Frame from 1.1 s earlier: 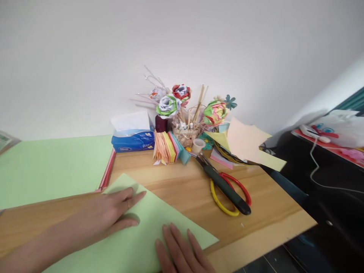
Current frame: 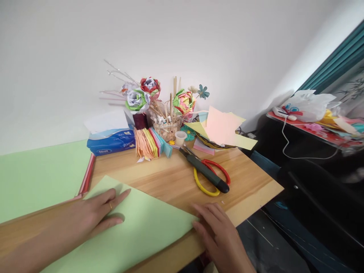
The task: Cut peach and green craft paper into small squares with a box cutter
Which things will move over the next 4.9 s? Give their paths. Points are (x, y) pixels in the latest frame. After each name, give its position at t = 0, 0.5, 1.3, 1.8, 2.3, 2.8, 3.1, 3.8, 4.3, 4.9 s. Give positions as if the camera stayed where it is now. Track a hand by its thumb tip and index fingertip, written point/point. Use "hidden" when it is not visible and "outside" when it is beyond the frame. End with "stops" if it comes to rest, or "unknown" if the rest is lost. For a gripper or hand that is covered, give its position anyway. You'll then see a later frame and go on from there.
light green paper sheet: (127, 227) (126, 224) (126, 222) (129, 223) (128, 222) (129, 223) (128, 223) (116, 235) (113, 239) (99, 246)
left hand: (118, 217)/(126, 192) (119, 216)/(126, 192) (115, 229)/(125, 192) (108, 233)/(123, 191) (106, 231)/(122, 190) (106, 229)/(122, 190) (112, 229)/(123, 191) (117, 235)/(128, 188) (119, 233)/(128, 188) (112, 206)/(127, 189)
right hand: (195, 220)/(190, 206) (192, 213)/(195, 218) (193, 210)/(196, 218) (211, 216)/(207, 216) (178, 252)/(169, 234) (193, 263)/(194, 225) outside/(173, 209) (131, 267)/(134, 204) (132, 264)/(133, 203) outside/(113, 227)

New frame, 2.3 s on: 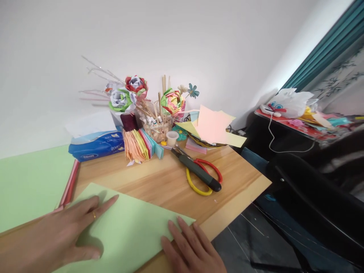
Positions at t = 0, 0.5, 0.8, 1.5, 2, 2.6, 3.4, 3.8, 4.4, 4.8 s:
light green paper sheet: (118, 231) (119, 232) (117, 232) (105, 247) (100, 251) (84, 262) (99, 256) (103, 249) (100, 242) (82, 262)
left hand: (95, 242)/(112, 196) (94, 241)/(111, 197) (101, 239)/(113, 197) (106, 245)/(118, 194) (107, 244)/(117, 194) (99, 215)/(116, 195) (108, 222)/(118, 198) (106, 221)/(116, 192) (191, 266)/(173, 229) outside
right hand: (171, 257)/(162, 239) (187, 266)/(187, 227) outside/(165, 212) outside/(124, 210) outside/(123, 210) outside/(100, 239) outside/(145, 245) (191, 256)/(180, 223) (191, 243)/(179, 226) (190, 251)/(177, 229)

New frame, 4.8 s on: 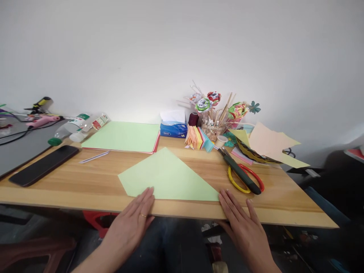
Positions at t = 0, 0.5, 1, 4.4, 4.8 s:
black smartphone: (45, 165) (45, 165) (45, 165) (51, 157) (52, 158)
left hand: (155, 213)/(159, 196) (123, 217)/(124, 197) (182, 219)/(183, 198) (70, 150)/(59, 148) (72, 153)/(59, 146)
right hand: (222, 215)/(218, 194) (220, 216)/(218, 195) (169, 237)/(180, 199) unknown

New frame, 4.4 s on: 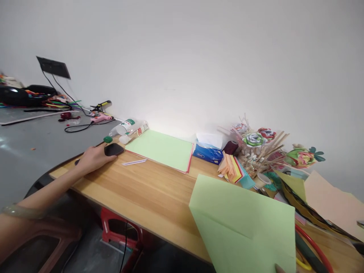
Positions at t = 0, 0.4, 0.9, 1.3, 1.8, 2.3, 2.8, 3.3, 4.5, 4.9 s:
light green paper sheet: hidden hidden hidden hidden (205, 210) (202, 226) (204, 225) (213, 212) stops
black smartphone: (102, 154) (102, 154) (112, 155) stops
left hand: (119, 151)/(109, 146) (118, 154)/(108, 145) (122, 152)/(114, 143) (187, 180)/(191, 153) (167, 194)/(192, 194) (166, 209)/(182, 205) (153, 224)/(175, 215) (179, 204)/(171, 211) (180, 202)/(169, 204) (179, 203)/(169, 202)

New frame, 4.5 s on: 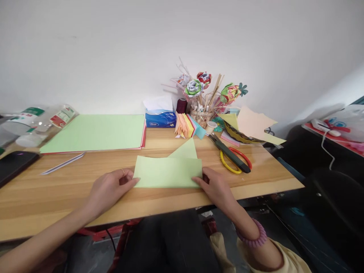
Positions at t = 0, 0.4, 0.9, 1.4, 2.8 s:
left hand: (138, 178)/(129, 184) (138, 178)/(130, 182) (138, 177)/(131, 183) (137, 178)/(131, 182) (154, 191)/(169, 188)
right hand: (194, 177)/(204, 182) (196, 178)/(204, 184) (198, 178)/(201, 185) (198, 179)/(201, 186) (190, 192)/(182, 180)

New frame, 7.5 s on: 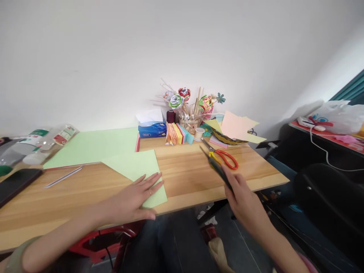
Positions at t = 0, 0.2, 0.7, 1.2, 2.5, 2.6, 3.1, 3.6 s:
dark green box cutter: (220, 171) (206, 208) hidden hidden (193, 229) (193, 227) (191, 220) (188, 216)
left hand: (155, 216)/(165, 183) (160, 223)/(169, 187) (161, 206)/(168, 188) (163, 209)/(168, 188) (165, 198)/(164, 176) (164, 199)/(162, 174) (163, 197)/(163, 175) (161, 194)/(163, 172)
right hand: (226, 184)/(222, 166) (220, 225)/(207, 200) unknown

